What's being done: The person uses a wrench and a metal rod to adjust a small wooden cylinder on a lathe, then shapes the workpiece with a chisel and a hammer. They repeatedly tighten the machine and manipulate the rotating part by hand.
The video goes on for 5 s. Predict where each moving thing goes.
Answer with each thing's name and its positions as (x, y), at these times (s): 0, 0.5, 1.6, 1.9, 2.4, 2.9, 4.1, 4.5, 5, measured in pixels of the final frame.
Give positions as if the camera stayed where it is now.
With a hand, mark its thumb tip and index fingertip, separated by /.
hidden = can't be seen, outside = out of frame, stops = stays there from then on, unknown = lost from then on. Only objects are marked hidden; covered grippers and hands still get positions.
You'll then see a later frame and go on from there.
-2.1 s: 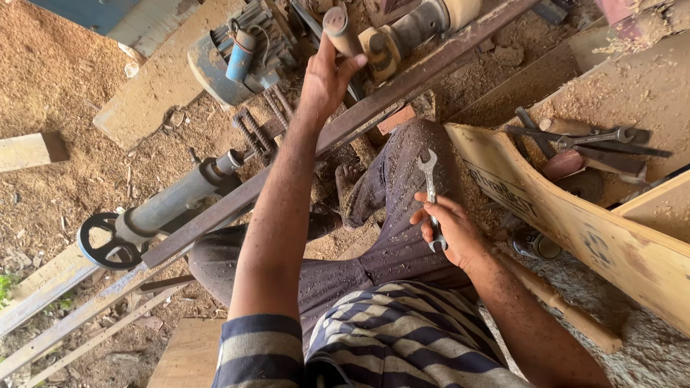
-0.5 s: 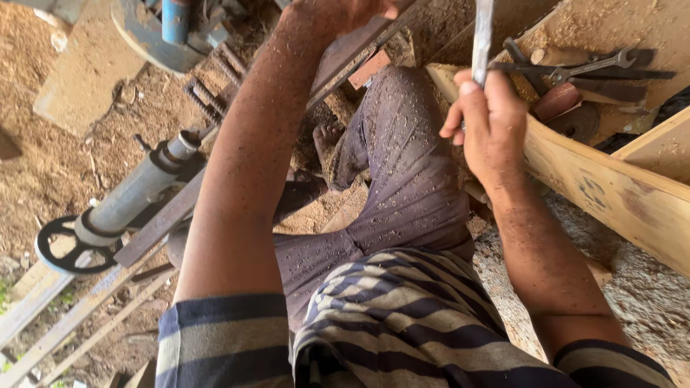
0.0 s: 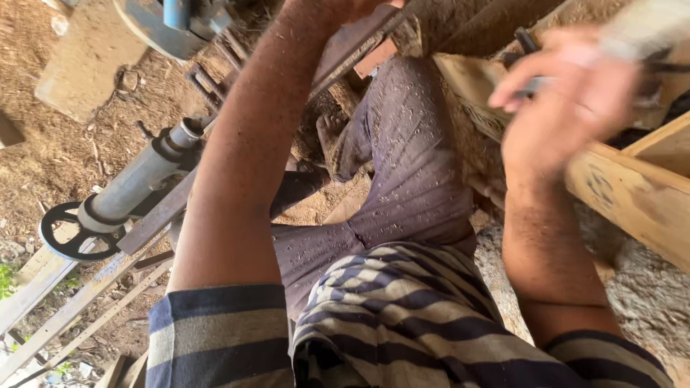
silver open-end wrench: (604, 54) (533, 98) (446, 47) (452, 63) (475, 63) (507, 65) (435, 150) (401, 140) (360, 161)
wooden cylinder handle with metal ferrule: hidden outside (391, 2) (394, 7) outside (413, 143) (386, 182) (345, 181) (298, 143)
right hand: (535, 69)/(511, 71) (451, 81)/(450, 91) (456, 84)/(448, 84) (443, 89)/(438, 93) (442, 108)/(435, 107) (473, 115)/(455, 83) (424, 185)/(404, 160) (405, 147)/(391, 146) (374, 179)/(357, 147)

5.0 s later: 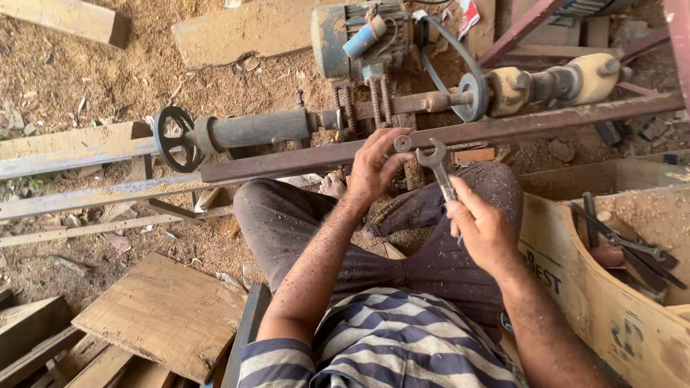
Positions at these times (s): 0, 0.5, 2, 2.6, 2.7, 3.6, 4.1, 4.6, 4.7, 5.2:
silver open-end wrench: (446, 189) (428, 172) (421, 168) (413, 171) (414, 172) (380, 165) (379, 160) (370, 142) (362, 152) (346, 164)
wooden cylinder handle with metal ferrule: (400, 154) (402, 149) (396, 133) (400, 140) (400, 140) (403, 152) (402, 153) (412, 145) (401, 152) (388, 151)
left hand: (409, 153)/(407, 131) (409, 152)/(407, 124) (382, 156)/(375, 144) (413, 160)/(412, 185) (412, 159)/(412, 185) (392, 162)/(386, 184) (390, 155)/(382, 175) (383, 162)/(376, 172) (373, 159)/(360, 183) (358, 162)/(349, 184)
right hand: (450, 206)/(448, 178) (435, 190)/(436, 165) (426, 190)/(429, 165) (418, 198)/(422, 166) (423, 197)/(423, 174) (394, 158)/(402, 133) (391, 159)/(401, 140) (404, 170)/(414, 147) (417, 182)/(425, 164) (593, 206)/(606, 207)

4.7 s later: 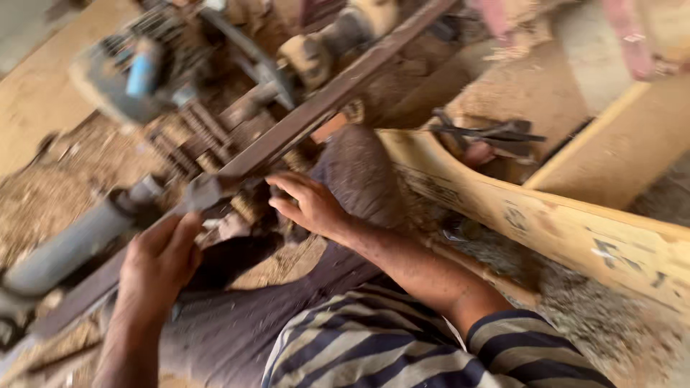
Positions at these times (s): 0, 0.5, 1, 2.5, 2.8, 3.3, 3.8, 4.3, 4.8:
silver open-end wrench: (178, 216) (171, 235) (167, 234) (199, 199) (198, 196) (202, 193) (200, 198) (198, 197) (212, 192)
wooden cylinder handle with metal ferrule: (224, 189) (213, 192) (210, 198) (211, 181) (212, 180) (218, 178) (217, 184) (215, 185) (229, 180)
wide chisel with wooden handle: (485, 127) (485, 127) (485, 127) (250, 188) (286, 171) (263, 166) (255, 176) (250, 178) (252, 188)
left hand: (194, 216)/(199, 245) (182, 226)/(191, 249) (179, 229)/(191, 251) (204, 191)/(212, 206) (200, 190)/(210, 202) (203, 188)/(211, 200) (200, 192)/(209, 209) (202, 197)/(212, 211) (209, 193)/(209, 204)
right hand: (273, 197)/(269, 176) (446, 122)/(457, 117) (454, 113)/(478, 116) (289, 213)/(275, 186) (291, 206)/(279, 177) (300, 195)/(294, 167) (292, 198)/(277, 170) (293, 202)/(275, 171) (290, 209)/(272, 179)

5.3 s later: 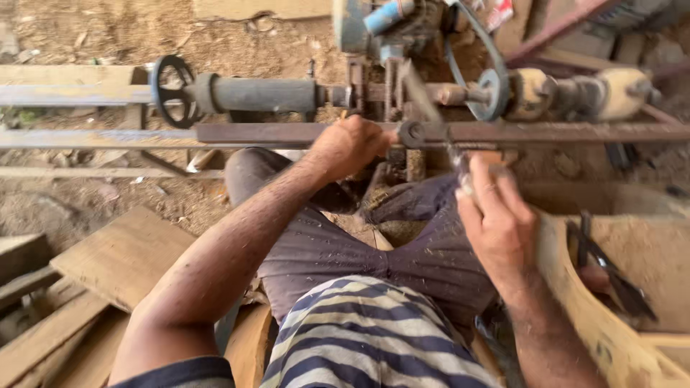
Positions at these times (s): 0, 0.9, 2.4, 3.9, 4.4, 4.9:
silver open-end wrench: (385, 140) (377, 135) (374, 144) (371, 143) (376, 142) (370, 146)
wooden cylinder handle with metal ferrule: (405, 140) (403, 136) (397, 140) (391, 141) (396, 142) (392, 147)
wide chisel with wooden handle: (454, 154) (414, 111) (422, 118) (514, 166) (545, 179) (431, 165)
left hand: (388, 138)/(371, 155) (384, 136)/(375, 147) (380, 142)/(364, 157) (376, 137)/(364, 150) (377, 140)/(366, 152) (375, 148)/(358, 158)
right hand: (465, 192)/(479, 163) (403, 152)/(407, 115) (390, 142)/(407, 129) (494, 197)/(515, 178) (479, 197)/(494, 174) (440, 190)/(451, 163)

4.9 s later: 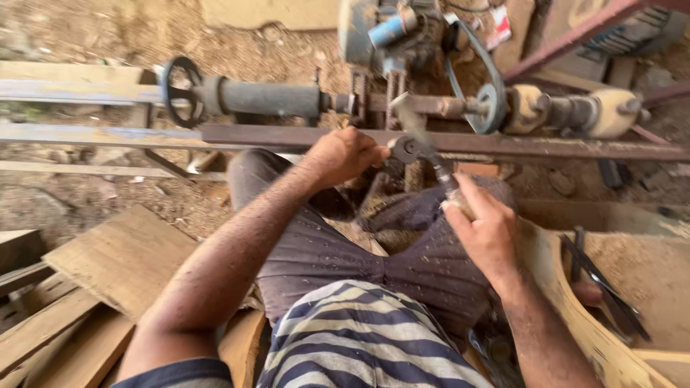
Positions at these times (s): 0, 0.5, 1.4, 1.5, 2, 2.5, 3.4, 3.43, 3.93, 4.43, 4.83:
silver open-end wrench: (381, 152) (370, 140) (377, 181) (377, 184) (381, 188) (388, 219) (389, 184) (387, 178) (377, 138) (385, 138) (387, 132)
wooden cylinder handle with metal ferrule: (401, 154) (398, 140) (421, 193) (417, 195) (410, 228) (406, 265) (408, 192) (404, 181) (401, 138) (405, 143) (406, 136)
wide chisel with wooden handle: (441, 170) (426, 126) (432, 174) (430, 175) (424, 191) (604, 253) (627, 266) stops
left hand: (385, 153)/(368, 163) (378, 136)/(374, 151) (383, 187)/(379, 182) (388, 191)/(388, 165) (383, 199)/(394, 180) (390, 231)/(400, 220) (393, 196)/(399, 176) (390, 189)/(394, 170) (387, 137)/(377, 145) (396, 143)/(382, 153) (398, 134)/(385, 149)
right hand: (446, 198)/(459, 173) (395, 151)/(409, 136) (422, 205)/(429, 177) (417, 210)/(427, 183) (405, 230)/(416, 209) (581, 239)/(575, 238) (391, 211)/(401, 194) (391, 197)/(401, 178) (389, 152)/(390, 133) outside (499, 41)/(521, 23)

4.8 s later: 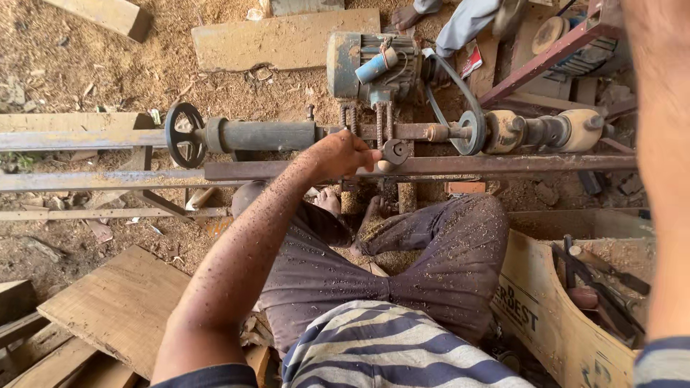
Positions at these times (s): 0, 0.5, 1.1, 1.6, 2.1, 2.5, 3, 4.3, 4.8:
silver open-end wrench: (372, 155) (372, 154) (377, 155) (373, 152) (370, 155) (376, 159) (373, 146) (370, 151) (357, 148)
ball-peen hammer with wooden handle: hidden (475, 151) (461, 173) (464, 187) (472, 170) (464, 173) (494, 168) (464, 233) (473, 230)
left hand: (383, 157)/(372, 171) (379, 161)/(363, 171) (382, 156)/(365, 166) (375, 155)/(361, 161) (380, 155)/(359, 175) (381, 151)/(359, 172) (376, 150)/(356, 167) (378, 156)/(356, 172) (366, 151)/(354, 161)
right hand: (466, 70)/(484, 54) (468, 168)/(479, 144) (455, 182)/(465, 181) (460, 199)/(471, 194) (469, 181)/(479, 181) (457, 176)/(471, 181) (472, 178)/(476, 174) (443, 213)/(445, 217) (369, 167)/(377, 153)

